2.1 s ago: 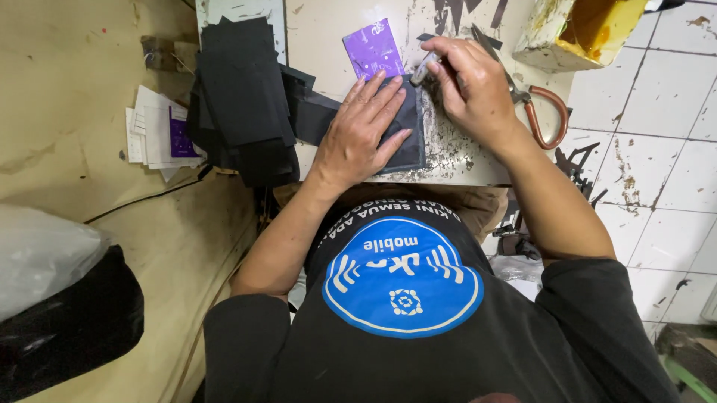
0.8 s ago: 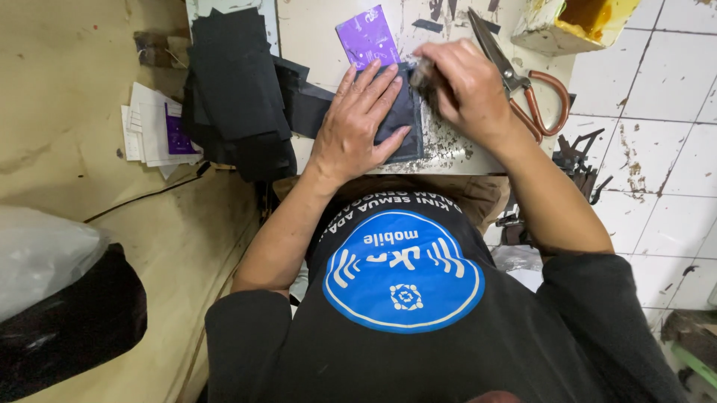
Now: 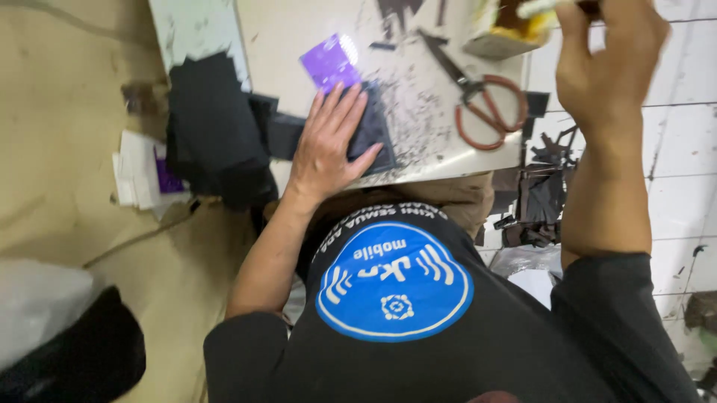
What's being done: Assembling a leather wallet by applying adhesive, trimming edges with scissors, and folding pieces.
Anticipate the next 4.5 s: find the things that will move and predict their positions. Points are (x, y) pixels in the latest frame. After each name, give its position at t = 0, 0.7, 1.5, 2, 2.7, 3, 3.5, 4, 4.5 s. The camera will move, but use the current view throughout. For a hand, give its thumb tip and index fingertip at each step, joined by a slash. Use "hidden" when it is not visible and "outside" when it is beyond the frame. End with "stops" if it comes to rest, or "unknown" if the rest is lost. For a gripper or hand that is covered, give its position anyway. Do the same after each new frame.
small white edge tool: (538, 7) (530, 10) (393, 133) (392, 142) (399, 149) (411, 143) (433, 132) (455, 121) (386, 101)
left hand: (379, 143)/(366, 96) (373, 140)/(369, 106) (378, 148)/(365, 110) (378, 149)/(366, 111) (378, 149)/(367, 113) (377, 148)/(367, 112) (377, 149)/(366, 113) (378, 147)/(353, 98) (365, 129)/(355, 98)
right hand: (560, 3)/(559, 15) (545, 1)/(548, 5) (419, 129)/(388, 122) (407, 134)/(384, 136) (409, 144)/(397, 139) (406, 174)/(393, 163) (407, 128)/(385, 127) (464, 124)/(467, 111) (392, 103)/(386, 91)

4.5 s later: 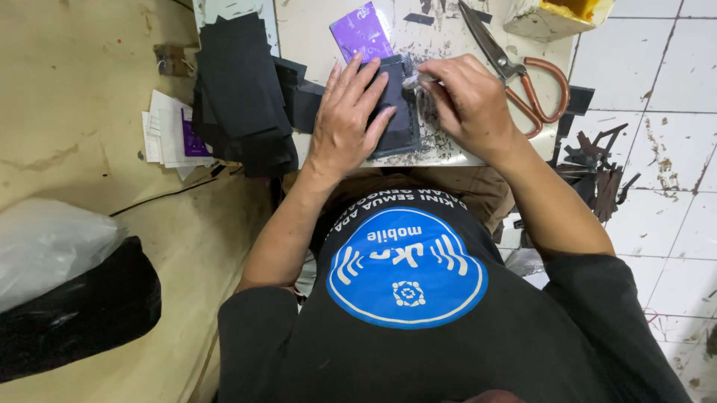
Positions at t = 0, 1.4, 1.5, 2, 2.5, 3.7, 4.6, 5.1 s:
black leather wallet: (387, 106) (399, 114) (408, 119) (399, 107) outside outside stops
purple plastic card: (361, 36) (347, 66) (332, 57) (357, 78) stops
small white edge tool: (419, 79) (541, 74) stops
square yellow glue container: (558, 17) (558, 17) (558, 17) (558, 17) (558, 17) (558, 17) (558, 17) outside
left hand: (394, 108)/(386, 74) (331, 50)/(325, 39) (292, 39)/(286, 29) (381, 94)/(376, 86) outside (370, 77)/(365, 69) (404, 109)/(405, 82) (557, 66)/outside
right hand: (425, 82)/(421, 69) (397, 141)/(405, 98) (406, 146)/(413, 106) (413, 140)/(408, 76) (410, 103)/(408, 86) (413, 119)/(414, 124) outside outside

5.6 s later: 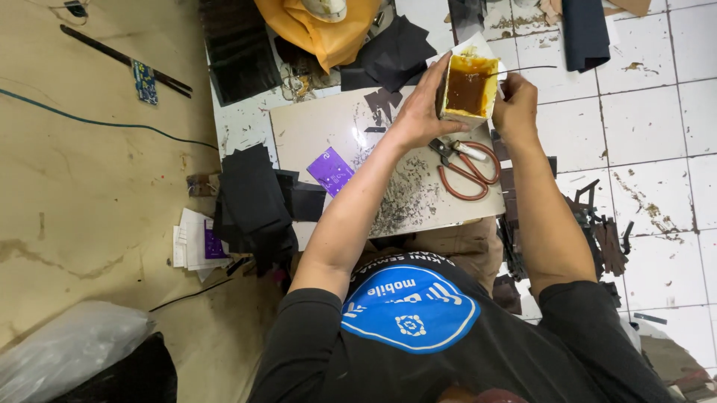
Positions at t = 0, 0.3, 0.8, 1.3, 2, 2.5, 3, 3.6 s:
square yellow glue container: (468, 90) (459, 105) (465, 96) (459, 101) (449, 110) (430, 94) hidden hidden
glue-stained white paper: (476, 56) (478, 47) (637, 34) (473, 89) (500, 82) (477, 118) (461, 106) (449, 111)
left hand: (471, 132)/(446, 53) (467, 141)/(440, 71) (474, 134)/(440, 67) (467, 142)/(431, 64) (461, 148)/(424, 71) (443, 149)/(439, 154) (439, 132)/(427, 138) (417, 127)/(422, 135)
right hand: (489, 86)/(497, 89) (508, 63)/(515, 77) (691, 35)/(706, 11) (507, 105)/(518, 102) (533, 136)/(548, 97) (513, 78)/(523, 107) (499, 66)/(490, 60) (412, 83)/(418, 50)

